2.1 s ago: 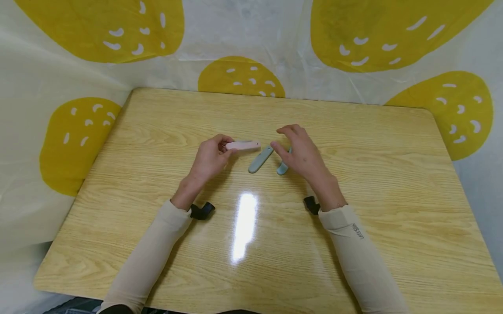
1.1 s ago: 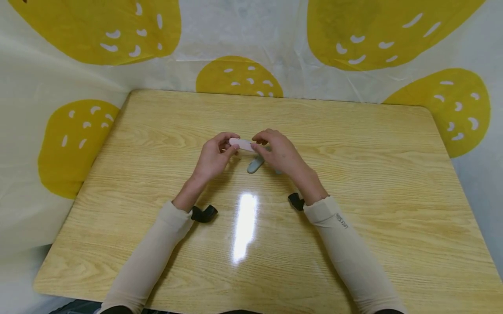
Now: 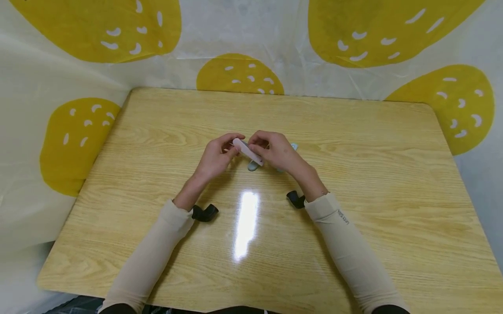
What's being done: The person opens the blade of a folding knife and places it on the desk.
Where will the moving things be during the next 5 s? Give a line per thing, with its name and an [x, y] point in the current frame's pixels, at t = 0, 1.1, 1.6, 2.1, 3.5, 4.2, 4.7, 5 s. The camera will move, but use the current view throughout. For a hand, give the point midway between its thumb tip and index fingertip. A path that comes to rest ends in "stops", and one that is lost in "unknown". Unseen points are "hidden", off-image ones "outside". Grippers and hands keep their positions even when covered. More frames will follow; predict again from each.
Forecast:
left hand: [247, 141] [246, 142] [248, 143] [251, 151] [251, 150] [245, 149] stops
right hand: [254, 147] [261, 142] [259, 140] [263, 141] [268, 129] [276, 126] [277, 123] [278, 122]

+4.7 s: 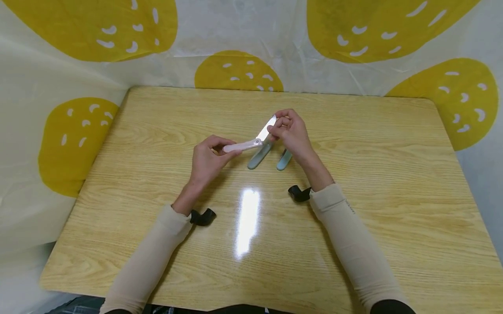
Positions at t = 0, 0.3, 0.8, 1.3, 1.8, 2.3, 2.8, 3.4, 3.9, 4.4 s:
pink folding knife: [248, 145] [248, 142] [249, 139] [247, 139] [241, 142] [239, 141] [236, 142] [234, 144] [233, 144] [242, 139]
left hand: [242, 148] [241, 147] [241, 147] [239, 147] [236, 153] [234, 152] [233, 155] [232, 157] [236, 152] [256, 159]
right hand: [276, 121] [277, 119] [279, 120] [275, 119] [265, 118] [257, 120] [253, 123] [253, 125] [266, 128] [269, 133]

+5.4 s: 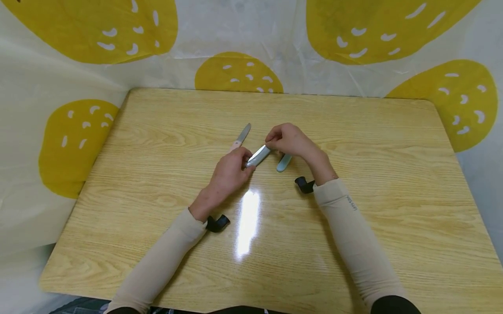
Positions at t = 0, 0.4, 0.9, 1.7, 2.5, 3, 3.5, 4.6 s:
left hand: [257, 163] [257, 156] [252, 145] [254, 141] [257, 141] [254, 139] [256, 143] [258, 145]

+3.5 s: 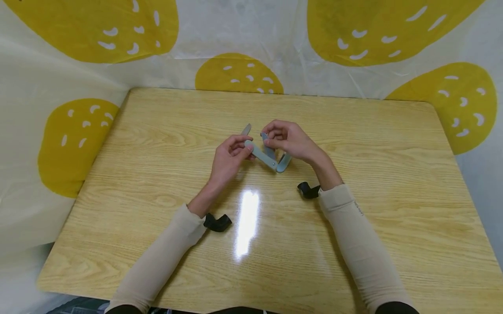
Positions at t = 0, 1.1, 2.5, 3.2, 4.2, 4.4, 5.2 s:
gray-green folding knife: [262, 156] [261, 155] [256, 151] [251, 145] [251, 145] [252, 146] [252, 151]
left hand: [257, 143] [258, 146] [251, 151] [245, 148] [247, 152] [249, 154] [250, 163]
right hand: [268, 138] [273, 135] [280, 127] [281, 122] [281, 121] [282, 120] [276, 125]

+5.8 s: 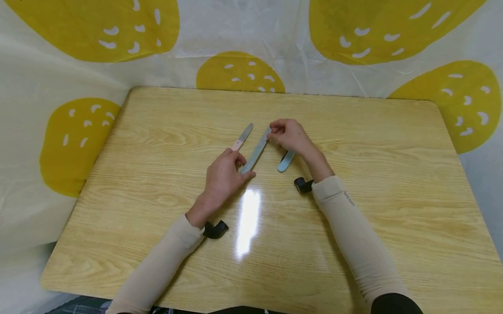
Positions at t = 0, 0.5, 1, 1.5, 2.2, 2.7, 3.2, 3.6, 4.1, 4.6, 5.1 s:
gray-green folding knife: [255, 154] [258, 157] [259, 155] [262, 155] [272, 137] stops
light blue folding knife: [287, 160] [287, 160] [287, 160] [287, 160] [287, 160] [287, 160] [289, 156] [288, 156] [287, 155] [285, 147] [277, 147]
left hand: [254, 170] [257, 173] [257, 172] [261, 167] [273, 166] [281, 166] [284, 168] [284, 168] [282, 166] [278, 152] [270, 141]
right hand: [274, 130] [274, 132] [274, 132] [282, 128] [297, 130] [302, 135] [302, 142] [301, 145] [300, 141] [297, 136] [290, 144]

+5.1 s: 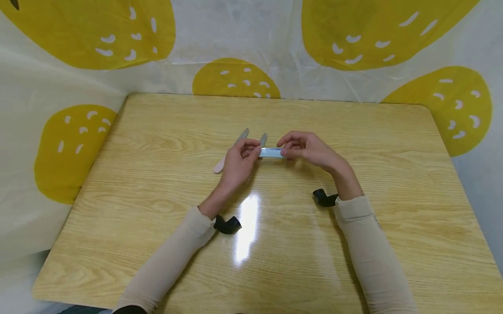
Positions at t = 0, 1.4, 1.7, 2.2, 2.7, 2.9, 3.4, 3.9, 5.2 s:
left hand: [265, 146] [270, 150] [269, 150] [270, 146] [269, 147] [270, 148] [268, 148] [264, 150] [269, 158]
right hand: [285, 149] [275, 155] [276, 155] [279, 149] [277, 149] [273, 151] [275, 148] [284, 142] [285, 140]

